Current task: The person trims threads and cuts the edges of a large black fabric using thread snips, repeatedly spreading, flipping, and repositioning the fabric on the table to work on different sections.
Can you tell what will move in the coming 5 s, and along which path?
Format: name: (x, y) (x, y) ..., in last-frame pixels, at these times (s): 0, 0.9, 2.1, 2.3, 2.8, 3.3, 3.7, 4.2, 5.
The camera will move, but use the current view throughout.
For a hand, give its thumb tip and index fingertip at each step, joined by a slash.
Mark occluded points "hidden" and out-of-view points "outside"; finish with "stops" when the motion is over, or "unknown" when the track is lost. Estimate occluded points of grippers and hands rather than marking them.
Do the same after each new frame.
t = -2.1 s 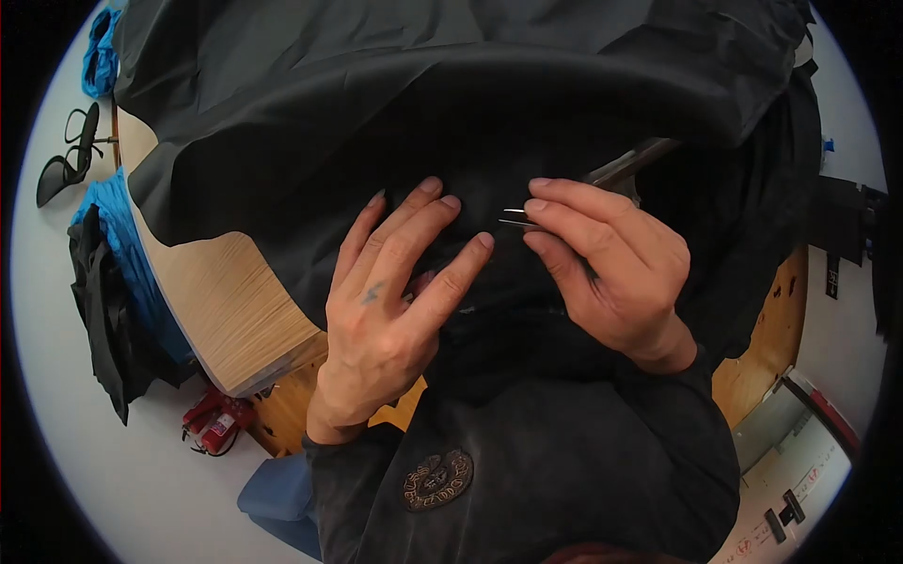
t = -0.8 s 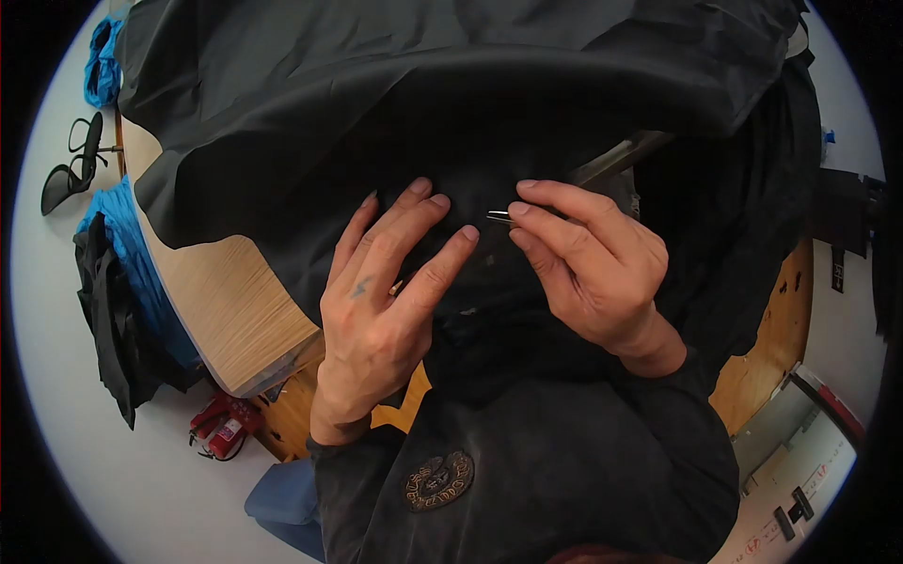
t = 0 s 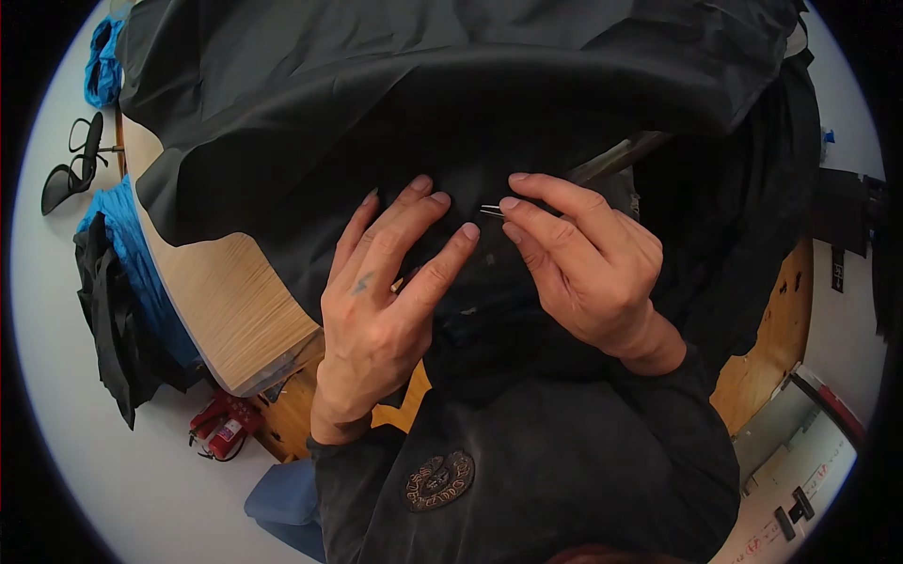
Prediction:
large black fabric sheet: (409, 52) (409, 54) outside (477, 7) (566, 14) outside outside outside outside
small thread snips: (508, 213) (504, 215) (656, 198) (665, 198) (679, 215) (686, 209) (690, 205) (695, 200) hidden
left hand: (427, 260)/(471, 227) (429, 258)/(471, 228) (423, 250)/(439, 225) (373, 247)/(385, 227) (611, 182)/(660, 125) (586, 181)/(615, 119) (566, 162)/(585, 123) (581, 136)/(590, 64) (631, 90)/(649, 43)
right hand: (516, 219)/(519, 199) (514, 222)/(517, 201) (541, 264)/(551, 276) (654, 183)/(649, 196) (669, 209)/(661, 212) (649, 187)/(637, 175) (659, 152)/(650, 174) (687, 188)/(682, 190) (725, 129)/(714, 134)

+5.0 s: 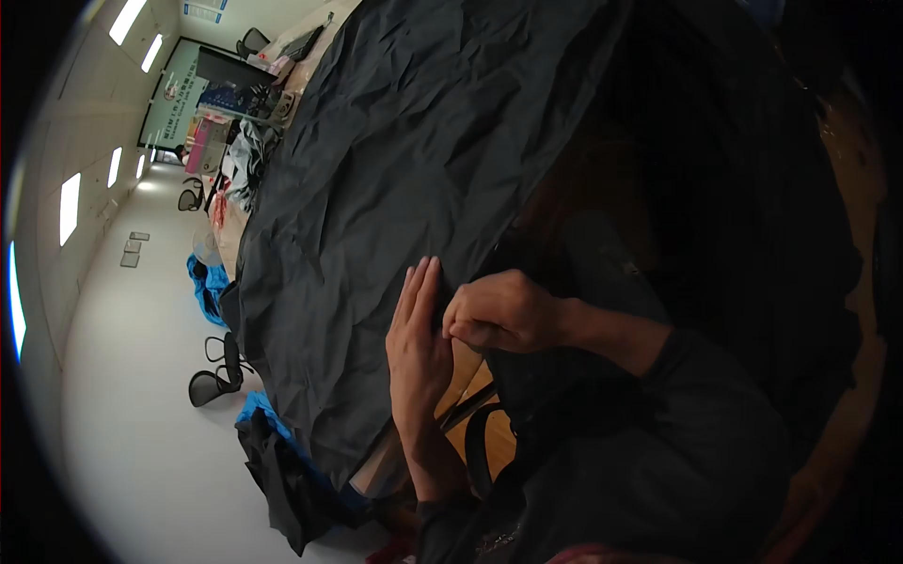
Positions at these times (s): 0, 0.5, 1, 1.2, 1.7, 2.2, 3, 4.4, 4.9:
large black fabric sheet: (374, 197) (368, 205) (369, 233) (368, 237) (355, 251) (351, 257) (351, 253) stops
small thread snips: hidden hidden hidden (508, 147) (457, 116) (465, 225) (489, 215) (471, 223) (482, 212)
left hand: (433, 323)/(430, 274) (449, 297)/(452, 245) (460, 268)/(468, 250) (458, 276)/(466, 246) (444, 273)/(455, 243) (450, 274)/(457, 245) stops
right hand: (456, 333)/(476, 325) (549, 253)/(551, 249) (626, 141)/(614, 108) (487, 162)/(483, 126) (451, 127)/(439, 107) (475, 222)/(453, 216) (487, 210)/(464, 205) (479, 223)/(460, 216) (493, 208)/(473, 197)

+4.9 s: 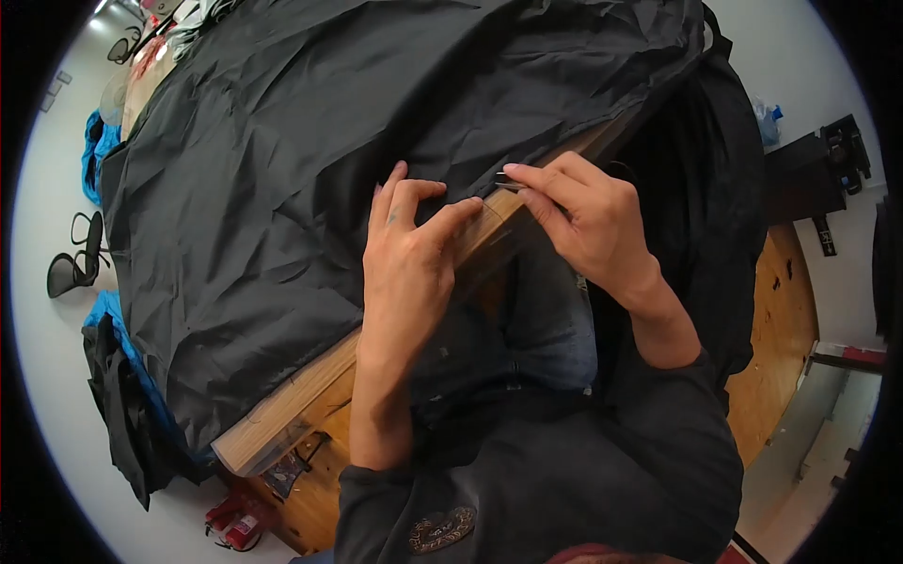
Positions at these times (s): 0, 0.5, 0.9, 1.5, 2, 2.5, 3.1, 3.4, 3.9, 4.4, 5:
large black fabric sheet: (317, 148) (320, 149) (318, 152) (382, 61) (427, 51) (467, 55) (453, 23) (448, 13) outside outside (512, 3)
small thread snips: (522, 182) (514, 182) (535, 183) (563, 217) (601, 201) (618, 193) (724, 84) outside outside (630, 33) (626, 48)
left hand: (441, 225)/(472, 202) (448, 228)/(471, 201) (445, 226)/(468, 200) (470, 198)/(478, 184) (493, 167)/(496, 154) (542, 152)/(572, 105) unknown
right hand: (536, 184)/(522, 162) (523, 191)/(506, 170) (520, 188)/(506, 165) (525, 189)/(525, 197) (581, 166)/(574, 190) (607, 186)/(605, 200) (726, 84)/(721, 75) outside outside (629, 36)/(617, 22) (633, 57)/(623, 38)

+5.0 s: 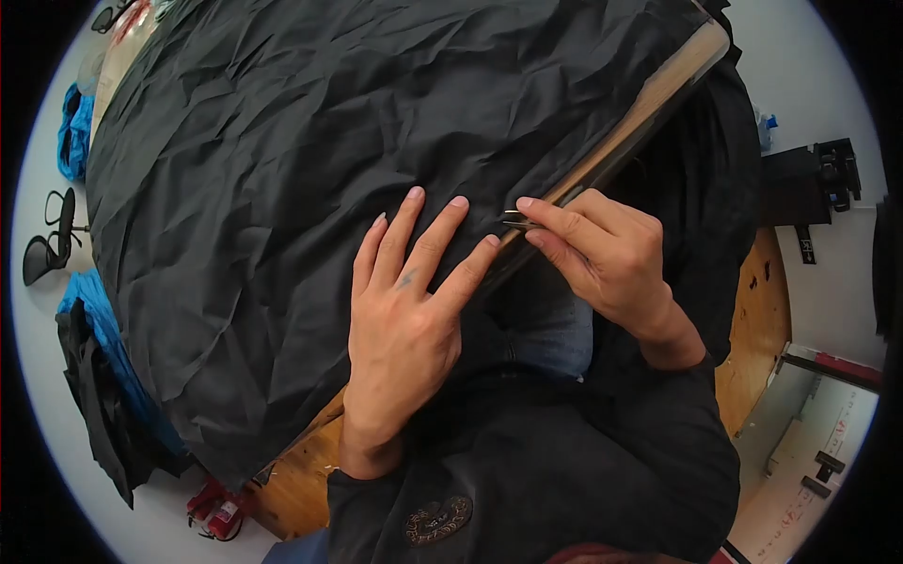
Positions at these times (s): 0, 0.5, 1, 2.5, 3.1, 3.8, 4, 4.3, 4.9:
large black fabric sheet: (310, 148) (304, 147) (307, 145) (477, 38) outside outside outside outside outside
small thread snips: (528, 221) (526, 221) (573, 201) (682, 207) (690, 197) (696, 188) (710, 212) (775, 266) (712, 91)
left hand: (439, 285)/(488, 240) (440, 288)/(488, 241) (429, 281)/(475, 241) (535, 217)/(553, 156) (597, 136)/(602, 101) (552, 67)/(546, 50) (495, 38)/(485, 31) (482, 39)/(476, 25) (512, 49)/(504, 32)
right hand: (538, 236)/(529, 203) (532, 239)/(524, 201) (557, 213)/(564, 177) (675, 192)/(672, 198) (644, 128)/(641, 132) (693, 171)/(690, 183) (710, 197)/(705, 202) (772, 255)/(766, 257) (700, 82)/(694, 80)

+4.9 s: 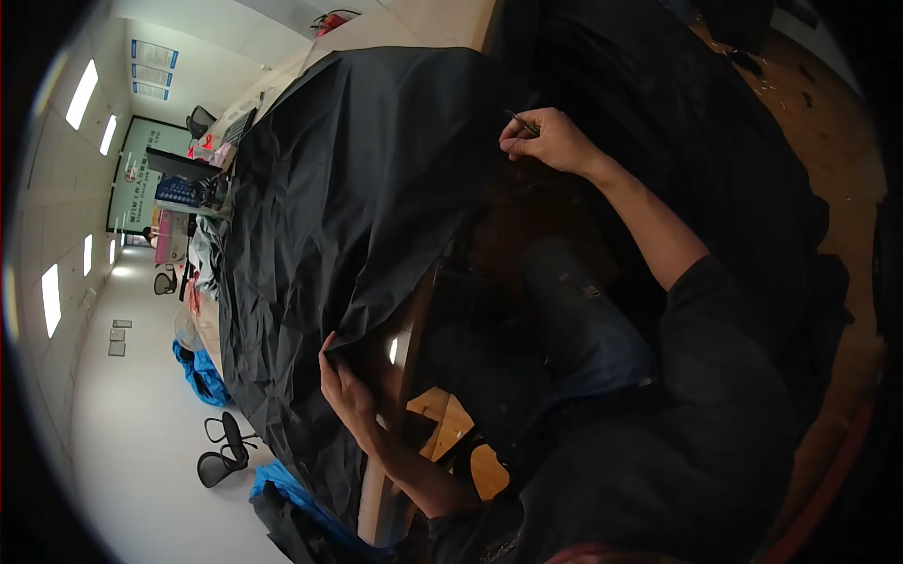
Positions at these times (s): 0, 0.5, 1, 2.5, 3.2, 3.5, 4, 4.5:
large black fabric sheet: (303, 243) (312, 237) (309, 232) (325, 218) (326, 228) (332, 227) (343, 236) (339, 217)
small thread snips: (525, 125) (538, 171) hidden (548, 177) (543, 196) (541, 204) (550, 109) (526, 137)
left hand: (331, 353)/(330, 331) (331, 354)/(330, 332) (332, 354)/(328, 332) (331, 355)/(330, 333) (333, 352)/(330, 333) (336, 354)/(327, 332) (518, 182)/(513, 172) (433, 204)/(443, 179)
right hand: (500, 143)/(501, 139) (509, 186)/(510, 186) (545, 141)/(545, 149) (516, 175)/(517, 168) (482, 168)/(489, 157) (529, 194)/(527, 196) (517, 108)/(527, 108) (486, 152)/(497, 121)

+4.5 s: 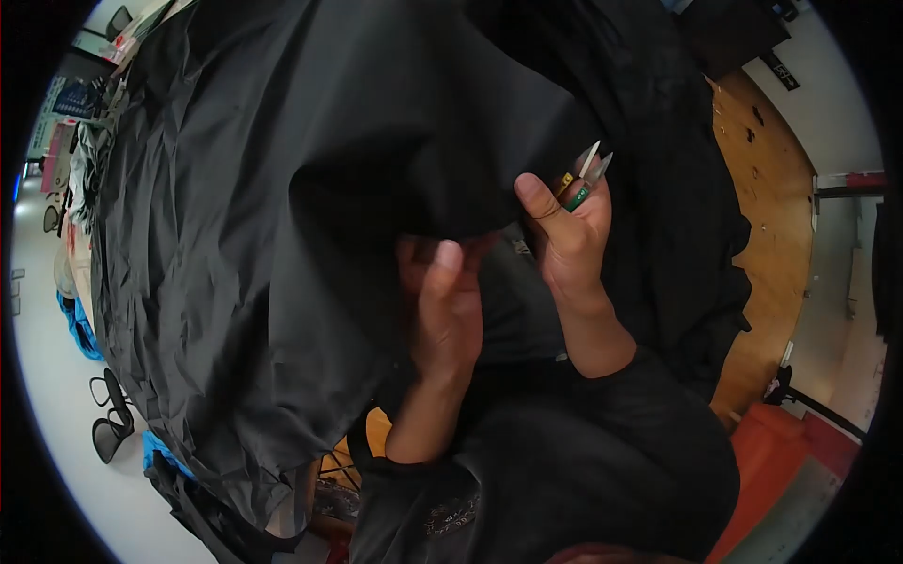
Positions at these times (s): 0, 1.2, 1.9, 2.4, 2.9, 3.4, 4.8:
large black fabric sheet: (247, 226) (207, 267) (201, 259) (205, 251) (208, 242) (208, 244) (208, 205)
small thread snips: (580, 183) (527, 211) (515, 239) (499, 207) (572, 180) (483, 207) (565, 179)
left hand: (417, 242)/(432, 193) (438, 205)/(454, 222) (398, 210)/(425, 198) (416, 201)/(447, 211) (362, 211)/(403, 189) (371, 210)/(412, 183) (341, 193)/(380, 150)
right hand: (516, 179)/(540, 133) (480, 196)/(500, 186) (466, 186)/(466, 174) (474, 157)/(491, 152) (483, 155)/(497, 142) (463, 166)/(473, 164) (497, 164)/(520, 155)

